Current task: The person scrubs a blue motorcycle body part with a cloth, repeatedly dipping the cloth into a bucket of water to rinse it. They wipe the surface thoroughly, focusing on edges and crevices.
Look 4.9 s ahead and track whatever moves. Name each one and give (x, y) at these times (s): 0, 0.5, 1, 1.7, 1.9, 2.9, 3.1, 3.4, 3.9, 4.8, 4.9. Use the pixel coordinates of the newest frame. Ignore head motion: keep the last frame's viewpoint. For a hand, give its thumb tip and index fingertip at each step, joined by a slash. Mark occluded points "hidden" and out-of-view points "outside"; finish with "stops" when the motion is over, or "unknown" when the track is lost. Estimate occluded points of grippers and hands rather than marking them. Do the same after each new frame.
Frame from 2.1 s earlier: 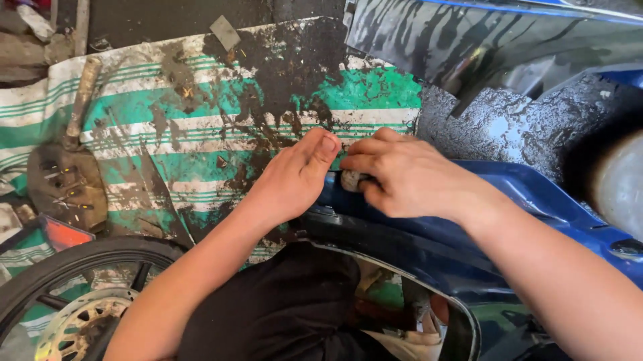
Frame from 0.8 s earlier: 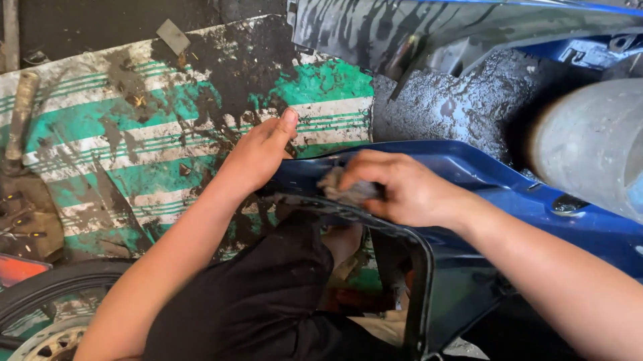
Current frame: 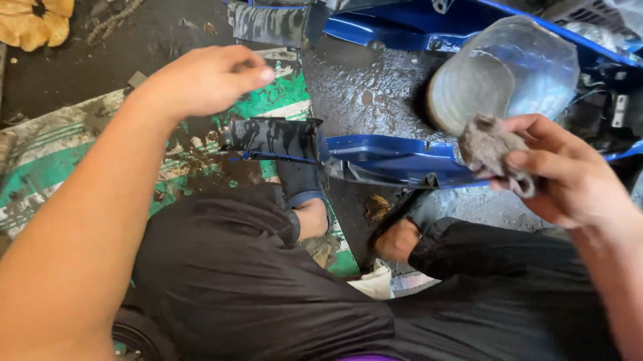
grey cloth: (494, 152) (341, 149) (348, 174) (336, 180) (372, 230) (493, 115) (553, 130) (592, 115) (493, 114) (418, 155) (412, 171)
blue motorcycle body fairing: (432, 163) (443, 162) (438, 159) (459, 154) (523, 190) (523, 190) (523, 190) (523, 190) (523, 190) (407, 160) (393, 180)
left hand: (269, 71)/(262, 70) (319, 124)/(322, 112) (320, 115)/(322, 105) (314, 112)/(318, 107) (330, 115)/(305, 97) (488, 79)/(485, 49) (612, 50)/(577, 64) outside (464, 101)/(425, 69) (343, 208)/(335, 166) (335, 241)/(331, 188)
right hand: (511, 161)/(500, 132) (347, 169)/(345, 128) (357, 206)/(341, 182) (347, 205)/(337, 188) (392, 225)/(367, 219) (496, 78)/(472, 99) (542, 63)/(451, 81) (579, 67)/(456, 67) (628, 66)/(463, 67) (421, 167)/(425, 165) (417, 184)/(416, 187)

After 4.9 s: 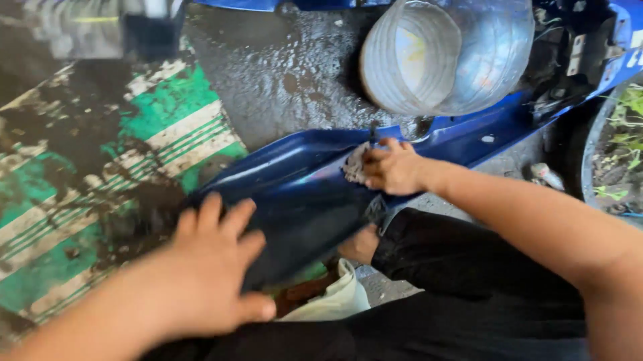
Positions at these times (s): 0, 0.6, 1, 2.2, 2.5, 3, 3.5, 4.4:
grey cloth: (358, 163) (445, 138) (424, 145) (437, 142) (510, 97) (495, 116) (509, 100) (515, 88)
blue motorcycle body fairing: (337, 186) (365, 171) (365, 173) (375, 170) (376, 168) (373, 173) (370, 173) (373, 166)
left hand: (270, 315)/(258, 237) (260, 297)/(268, 265) (250, 304)/(266, 273) (257, 279)/(263, 248) (250, 286)/(257, 265) (249, 287)/(249, 272) (244, 272)/(240, 255) (247, 267)/(243, 254)
right hand: (365, 181)/(366, 179) (458, 151)/(457, 152) (436, 156)/(433, 155) (429, 148)/(440, 136) (461, 130)/(479, 107) (458, 124)/(474, 109) (462, 99)/(501, 92) (460, 98)/(507, 83)

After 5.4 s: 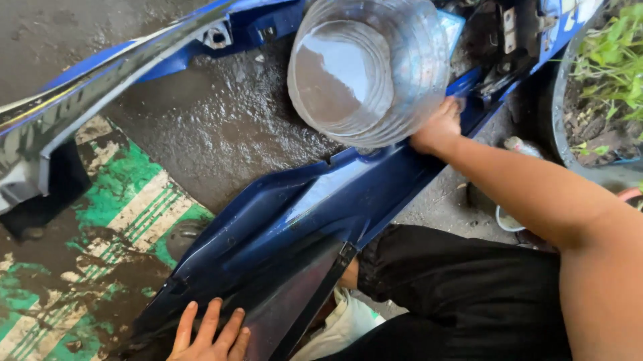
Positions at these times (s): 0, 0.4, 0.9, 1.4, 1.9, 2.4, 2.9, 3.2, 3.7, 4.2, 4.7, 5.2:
grey cloth: (457, 103) (445, 126) (414, 147) (383, 169) (395, 160) (405, 164) (406, 175) (443, 144) (391, 198) (341, 242) (266, 268) (314, 244)
blue motorcycle body fairing: (340, 201) (341, 203) (343, 205) (341, 207) (341, 204) (341, 205) (343, 203) (341, 205) (332, 213) (324, 218) (313, 224) (303, 224)
left hand: (244, 354)/(248, 329) outside/(248, 335) (247, 356)/(252, 339) (247, 343)/(245, 320) (249, 348)/(251, 332) (249, 341)/(247, 320) (250, 340)/(249, 324) outside/(254, 341) outside/(266, 339) outside/(268, 341) outside outside
right hand: (407, 134)/(436, 109) (415, 153)/(416, 147) (389, 166)/(382, 147) (385, 189)/(371, 171) (376, 184)/(395, 159) (377, 196)/(392, 168) (411, 186)/(405, 195) (449, 155)/(438, 153) (402, 219)/(396, 209) (360, 240)/(351, 247) (304, 284)/(267, 283) (342, 260)/(316, 259)

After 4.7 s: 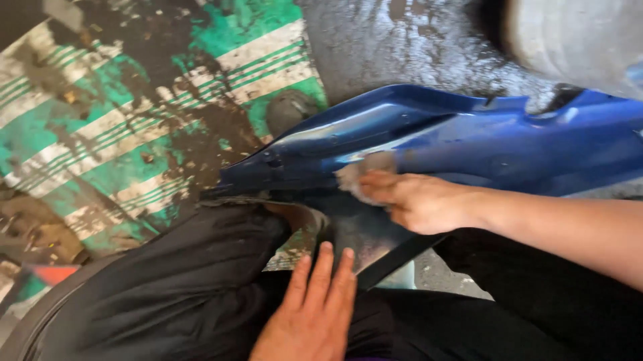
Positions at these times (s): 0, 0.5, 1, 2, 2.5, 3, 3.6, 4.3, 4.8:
grey cloth: (364, 175) (423, 177) (251, 198) (321, 208) (331, 223) (333, 264) (336, 254) (332, 237) (327, 256)
blue motorcycle body fairing: (457, 155) (448, 151) (459, 155) (457, 194) (461, 216) (460, 218) (461, 213) (468, 213) (466, 215)
left hand: (344, 312)/(354, 267) (352, 317)/(352, 276) (323, 300)/(304, 249) (337, 299)/(320, 233) (327, 306)/(314, 234) (347, 317)/(310, 235) (344, 311)/(309, 231) (345, 314)/(309, 231) (344, 309)/(306, 224)
right hand: (396, 210)/(358, 190) (448, 208)/(418, 193) (287, 197)/(252, 195) (333, 235)/(302, 179) (336, 227)/(316, 220) (336, 280)/(337, 257) (330, 272)/(347, 244) (320, 249)/(331, 231) (310, 266)/(324, 249)

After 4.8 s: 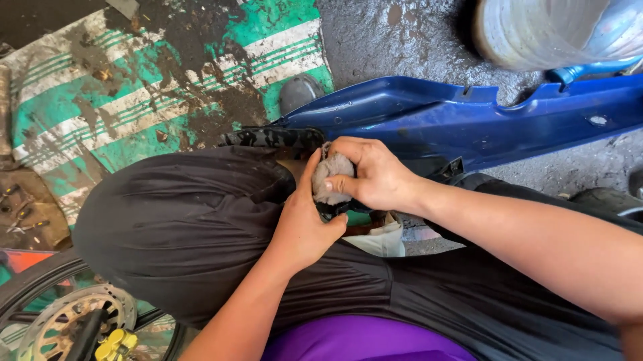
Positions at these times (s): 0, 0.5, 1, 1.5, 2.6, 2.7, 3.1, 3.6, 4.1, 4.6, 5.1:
grey cloth: (333, 178) (333, 161) (366, 196) (368, 199) (305, 137) (324, 136) (497, 115) (272, 126) (273, 132) (275, 141) hidden
blue motorcycle body fairing: (448, 127) (450, 128) (446, 122) (447, 123) (436, 106) (436, 104) (444, 120) (408, 87) (394, 84) (388, 91) (389, 86)
left hand: (346, 218)/(316, 150) (348, 220)/(319, 150) (347, 222)/(319, 150) (348, 219)/(320, 148) (368, 247)/(337, 185) (370, 248)/(337, 185) (375, 254)/(341, 191) (353, 205)/(342, 176) (369, 216)/(350, 175) (370, 210)/(351, 173) (369, 213)/(361, 181)
right hand: (317, 185)/(330, 172) (332, 182)/(326, 164) (380, 195)/(359, 200) (374, 197)/(359, 193) (338, 155)/(300, 132) (364, 163)/(321, 142) (475, 153)/(478, 134) (299, 140)/(277, 135) (301, 124)/(281, 139) (303, 144)/(286, 149) (205, 133)/(233, 146)

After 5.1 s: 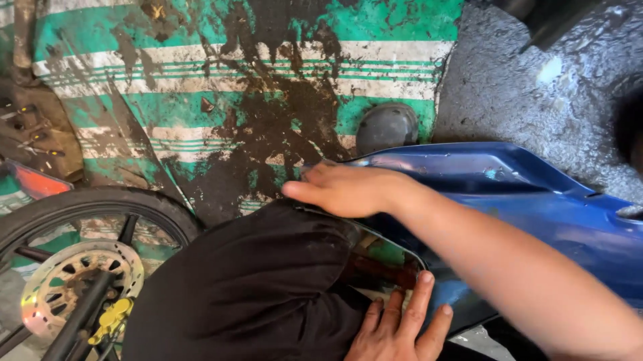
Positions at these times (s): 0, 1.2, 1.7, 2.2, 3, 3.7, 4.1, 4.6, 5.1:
grey cloth: hidden (380, 198) (394, 180) (451, 168) (544, 191) (449, 163) (584, 207) (585, 230) (639, 235)
blue motorcycle body fairing: (548, 229) (556, 231) (556, 228) (560, 224) (532, 229) (559, 233) (551, 229) (550, 236) (562, 236)
left hand: (454, 352)/(451, 301) (447, 353)/(446, 303) (448, 354)/(445, 304) outside/(441, 307) outside/(430, 301) (413, 338)/(423, 302) outside/(420, 297) outside/(420, 295) outside/(416, 296)
right hand: (290, 190)/(304, 183) (398, 224)/(367, 204) (415, 191)/(387, 173) (456, 182)/(435, 170) (538, 219)/(532, 187) (451, 192)/(439, 181) (581, 240)/(569, 204) (554, 249)/(560, 256) (633, 252)/(631, 229)

